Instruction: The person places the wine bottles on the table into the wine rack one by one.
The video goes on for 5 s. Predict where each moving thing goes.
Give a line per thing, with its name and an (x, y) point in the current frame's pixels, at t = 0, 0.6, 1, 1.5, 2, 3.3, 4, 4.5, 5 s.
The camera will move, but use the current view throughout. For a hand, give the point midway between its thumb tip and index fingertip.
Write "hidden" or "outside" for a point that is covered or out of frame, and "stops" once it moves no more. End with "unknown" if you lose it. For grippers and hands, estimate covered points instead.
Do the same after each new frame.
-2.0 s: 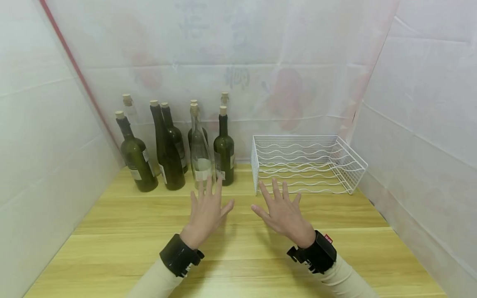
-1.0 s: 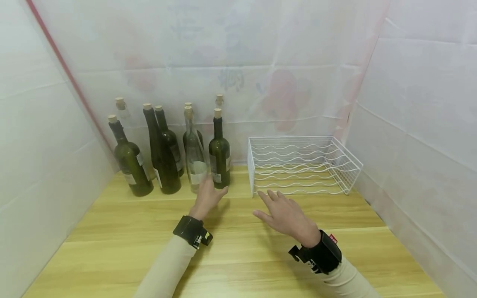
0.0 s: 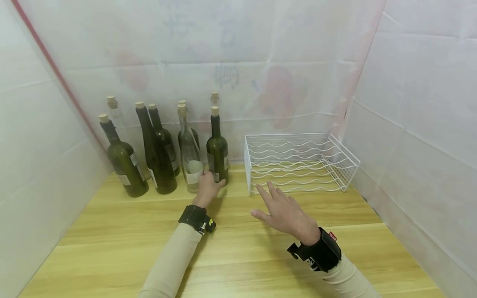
dark green wine bottle: (217, 154) (220, 154) (221, 157) (220, 161) (220, 166) (244, 189) (251, 198) (254, 203) (258, 207)
left hand: (220, 178) (223, 175) (224, 176) (224, 184) (222, 191) (221, 206) (220, 208) (219, 210) (224, 214)

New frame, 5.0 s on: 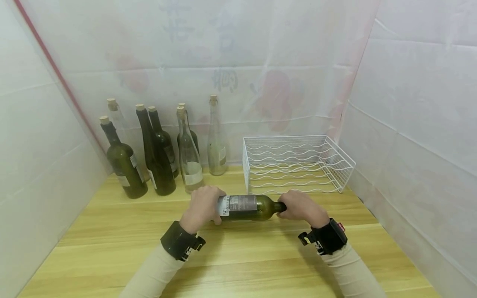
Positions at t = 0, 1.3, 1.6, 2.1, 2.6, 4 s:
dark green wine bottle: (256, 207) (272, 199) (279, 198) (290, 195) (295, 192) (304, 180)
right hand: (285, 216) (311, 208) (318, 206) (329, 206) (331, 205) (336, 203)

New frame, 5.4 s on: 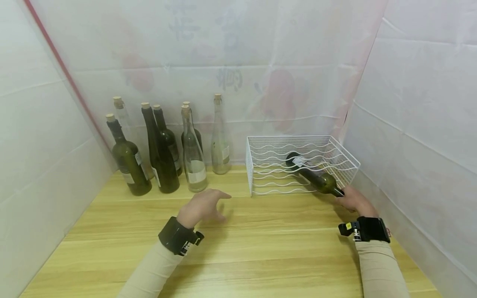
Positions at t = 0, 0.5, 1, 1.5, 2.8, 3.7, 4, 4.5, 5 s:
dark green wine bottle: (316, 176) (322, 174) (326, 173) stops
right hand: (341, 192) (348, 202) (352, 202) (352, 203) (349, 207) (353, 207) (354, 207) (354, 204) (349, 205)

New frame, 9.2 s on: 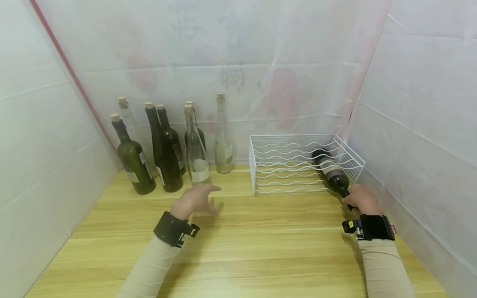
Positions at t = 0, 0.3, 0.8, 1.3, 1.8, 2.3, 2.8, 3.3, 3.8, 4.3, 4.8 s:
clear glass bottle with white label: (196, 152) (196, 152) (196, 152) (196, 152) (197, 152) (199, 154) (214, 160) (227, 170) (231, 184) (233, 194) (239, 202)
left hand: (221, 203) (220, 202) (202, 195) (199, 181) (201, 176) (203, 179) (207, 185) (211, 189) (207, 197) (203, 202) (205, 205)
right hand: (354, 207) (353, 207) (355, 196) (324, 192) (311, 197) (311, 200) (312, 202) (312, 201) (311, 202) (305, 204) (295, 204)

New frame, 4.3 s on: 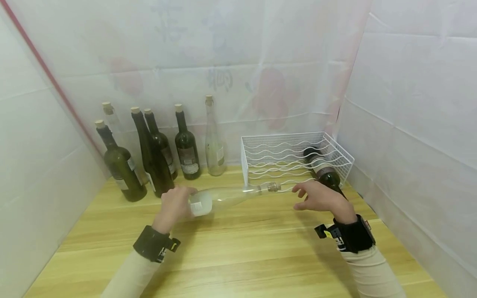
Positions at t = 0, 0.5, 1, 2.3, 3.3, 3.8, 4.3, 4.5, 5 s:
clear glass bottle with white label: (225, 197) (232, 205) (233, 209) (234, 211) (237, 210) (241, 208) (248, 205) (252, 203) (266, 198)
left hand: (195, 206) (198, 209) (200, 212) (203, 216) (206, 216) (212, 213) (212, 211) (210, 211) (207, 216)
right hand: (297, 203) (287, 204) (277, 215) (282, 214) (285, 207) (290, 205) (298, 204) (303, 201) (318, 197)

